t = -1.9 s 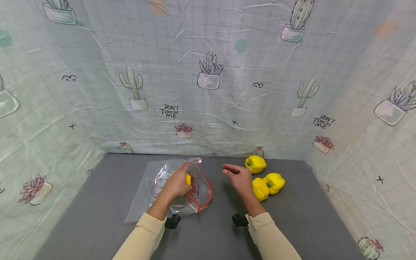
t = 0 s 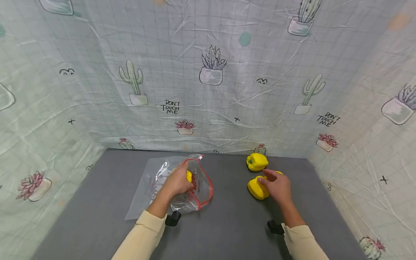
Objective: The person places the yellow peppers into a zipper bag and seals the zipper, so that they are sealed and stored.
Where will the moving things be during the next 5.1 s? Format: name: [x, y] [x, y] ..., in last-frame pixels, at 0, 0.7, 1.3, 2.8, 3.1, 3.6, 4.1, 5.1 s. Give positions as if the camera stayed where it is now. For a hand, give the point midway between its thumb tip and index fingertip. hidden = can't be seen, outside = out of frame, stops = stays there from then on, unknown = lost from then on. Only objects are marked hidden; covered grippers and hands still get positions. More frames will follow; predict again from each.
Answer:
yellow bell pepper: [258, 188] [258, 187] [255, 186] [247, 186] [245, 185] [241, 183] [238, 182] [232, 181]
right hand: [261, 175] [261, 184] [257, 186] [248, 185] [246, 184] [242, 183] [238, 181] [231, 180]

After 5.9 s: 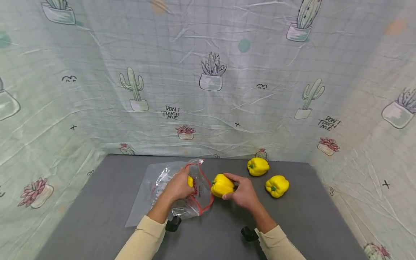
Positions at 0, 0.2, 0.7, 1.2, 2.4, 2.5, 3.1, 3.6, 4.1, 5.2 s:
yellow bell pepper: [190, 181] [190, 181] [190, 181] [190, 181] [176, 178] [176, 178] [175, 177] [165, 180] stops
yellow bell pepper: [222, 186] [219, 187] [211, 188] [205, 190] [196, 188] [196, 187] [194, 184] [193, 181] [191, 179] [184, 175]
right hand: [222, 186] [218, 186] [211, 187] [204, 190] [193, 189] [192, 189] [191, 184] [195, 184] [194, 185] [198, 184]

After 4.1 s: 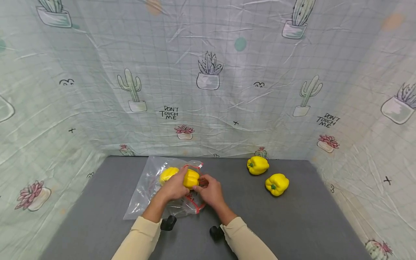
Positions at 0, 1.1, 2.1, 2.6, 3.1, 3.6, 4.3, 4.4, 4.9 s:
right hand: [194, 184] [198, 183] [227, 170] [239, 167] [256, 164] [272, 163] [281, 171] [281, 172] [279, 178]

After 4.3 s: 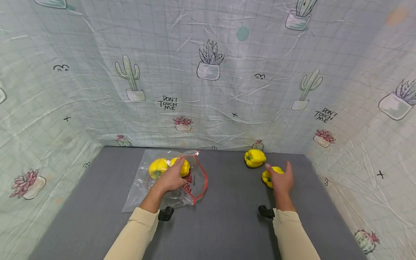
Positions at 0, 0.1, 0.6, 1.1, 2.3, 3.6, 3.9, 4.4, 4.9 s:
yellow bell pepper: [272, 176] [272, 176] [274, 176] [273, 174] [267, 171] [256, 170] [251, 169] [244, 166] [240, 164]
right hand: [279, 164] [278, 166] [276, 171] [275, 170] [268, 165] [255, 164] [251, 165] [244, 163] [239, 162]

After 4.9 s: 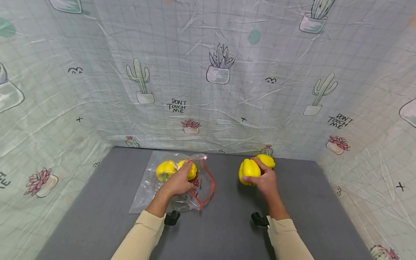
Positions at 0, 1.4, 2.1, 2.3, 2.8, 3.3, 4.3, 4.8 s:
yellow bell pepper: [250, 172] [236, 177] [227, 183] [224, 184] [216, 186] [208, 188] [200, 189] [198, 190]
right hand: [247, 167] [233, 174] [223, 180] [220, 181] [212, 183] [207, 185] [201, 188] [197, 187]

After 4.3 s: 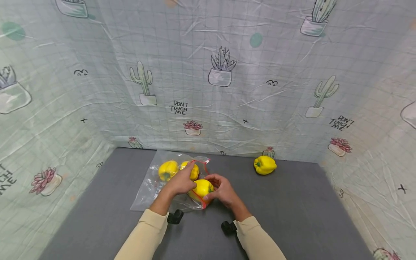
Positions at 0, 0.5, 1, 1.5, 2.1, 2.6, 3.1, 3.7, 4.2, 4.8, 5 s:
yellow bell pepper: [202, 190] [199, 190] [194, 190] [192, 190] [188, 191] [184, 192] stops
right hand: [202, 188] [199, 188] [198, 189] [199, 187] [195, 187] [192, 189] [189, 188] [199, 181] [213, 170] [234, 160] [238, 158]

